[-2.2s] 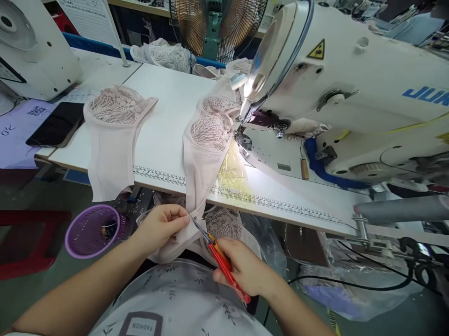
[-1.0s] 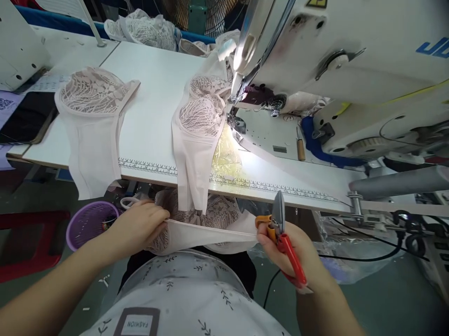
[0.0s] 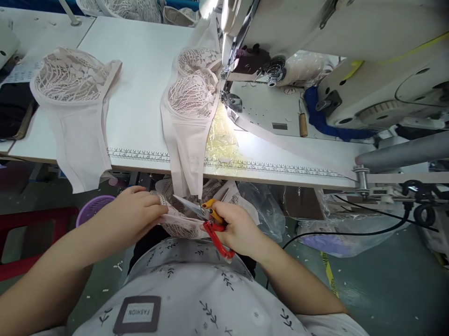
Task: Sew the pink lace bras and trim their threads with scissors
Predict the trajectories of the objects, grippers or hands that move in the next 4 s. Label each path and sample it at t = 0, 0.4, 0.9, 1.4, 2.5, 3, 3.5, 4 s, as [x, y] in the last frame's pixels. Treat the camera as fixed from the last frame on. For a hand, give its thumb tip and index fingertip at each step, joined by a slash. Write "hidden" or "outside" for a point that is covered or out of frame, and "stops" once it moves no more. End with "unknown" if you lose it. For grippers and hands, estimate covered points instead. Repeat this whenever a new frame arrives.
red and yellow handled scissors: [209, 218] [223, 222] [256, 209] [248, 186] [227, 214] [215, 212] [219, 221] [210, 222]
pink lace bra half: [184, 225] [183, 220] [207, 231] [214, 228] [183, 212] [178, 212] [181, 220] [172, 215]
left hand: [161, 216]/[167, 219] [148, 204]/[148, 194] [204, 210]/[207, 201] [212, 213]/[209, 199] unknown
right hand: [203, 226]/[227, 225] [212, 227]/[231, 227] [226, 219]/[230, 210] [220, 196]/[224, 191] [208, 223]/[218, 212] [199, 221]/[228, 219] [203, 217]/[219, 222] [205, 223]/[207, 226]

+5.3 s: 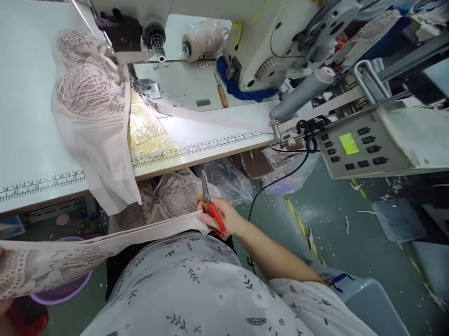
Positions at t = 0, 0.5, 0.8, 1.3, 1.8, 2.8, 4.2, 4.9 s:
red and yellow handled scissors: [210, 204] [210, 197] [204, 193] [205, 193] [217, 200] [186, 194] [200, 218] [179, 215]
pink lace bra half: [60, 261] [140, 227] [145, 225] [148, 224] [141, 234] [158, 239] [156, 240] [134, 251]
right hand: [196, 220]/[204, 218] [200, 199]/[207, 202] [200, 196]/[208, 198] [197, 194]/[207, 196] [205, 205]/[208, 203] [162, 213]/[175, 206] [189, 229]/[210, 224] [164, 237]/[187, 216]

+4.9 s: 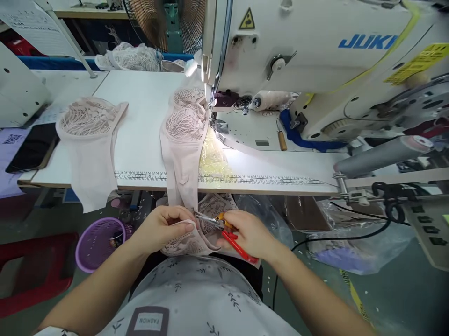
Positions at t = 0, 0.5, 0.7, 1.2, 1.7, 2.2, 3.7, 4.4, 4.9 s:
red and yellow handled scissors: [227, 231] [231, 234] [230, 231] [214, 236] [207, 242] [203, 237] [242, 219] stops
pink lace bra half: [193, 243] [196, 243] [195, 241] [179, 237] [171, 242] [188, 248] [182, 232] stops
left hand: [195, 226]/[193, 230] [199, 230]/[193, 236] [197, 225]/[192, 231] [166, 221]/[165, 223] [155, 225]/[152, 227] [195, 244]/[191, 241] unknown
right hand: [211, 244]/[233, 235] [222, 243]/[242, 238] [218, 243]/[242, 237] [204, 244]/[207, 237] [207, 244]/[217, 242] [202, 243]/[209, 239] [233, 221]/[234, 220] [235, 219]/[235, 219] [234, 220]/[240, 223]

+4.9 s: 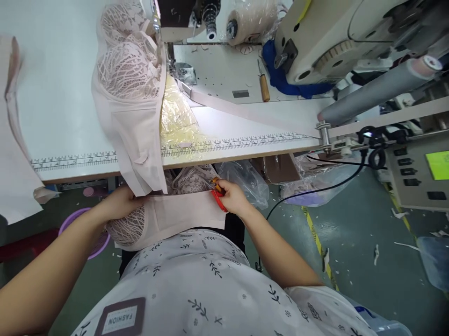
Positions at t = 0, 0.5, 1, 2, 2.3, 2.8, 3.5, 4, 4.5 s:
red and yellow handled scissors: [217, 191] [252, 169] [214, 174] [263, 94] stops
pink lace bra half: [156, 217] [103, 212] [118, 129] [114, 130] [114, 129] [118, 129] [113, 134] [116, 126] [117, 126]
right hand: [212, 193]/[218, 194] [238, 170]/[232, 169] [227, 160]/[215, 166] [186, 167]/[172, 157] [165, 187]/[160, 149] [131, 189]/[129, 139] [206, 160]/[202, 170] [228, 136]/[230, 130] [217, 145]/[212, 145]

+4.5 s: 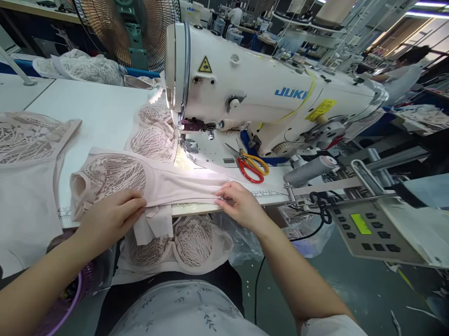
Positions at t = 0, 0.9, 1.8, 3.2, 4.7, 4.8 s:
pink lace bra half: [146, 183] [147, 185] [148, 183] [113, 260] [146, 222] [142, 230]
right hand: [218, 200]/[214, 199] [205, 203]/[197, 201] [211, 203]/[207, 199] [224, 205]/[219, 207] [216, 192]/[216, 194] [219, 202]/[219, 205]

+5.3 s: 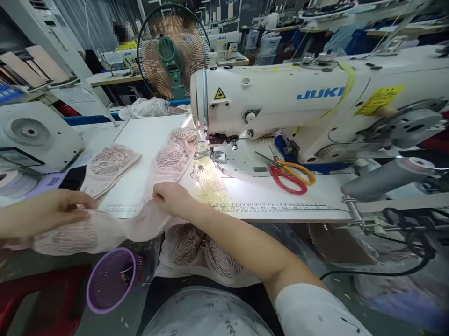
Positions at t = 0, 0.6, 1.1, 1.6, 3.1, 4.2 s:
pink lace bra half: [102, 231] [188, 181] [185, 182] stops
pink lace bra half: [167, 170] [174, 153] stops
right hand: [162, 199]/[159, 202] [251, 195]/[246, 198] [246, 206]/[236, 203] [242, 202]/[240, 205] [233, 201]/[222, 203] [240, 196]/[241, 200]

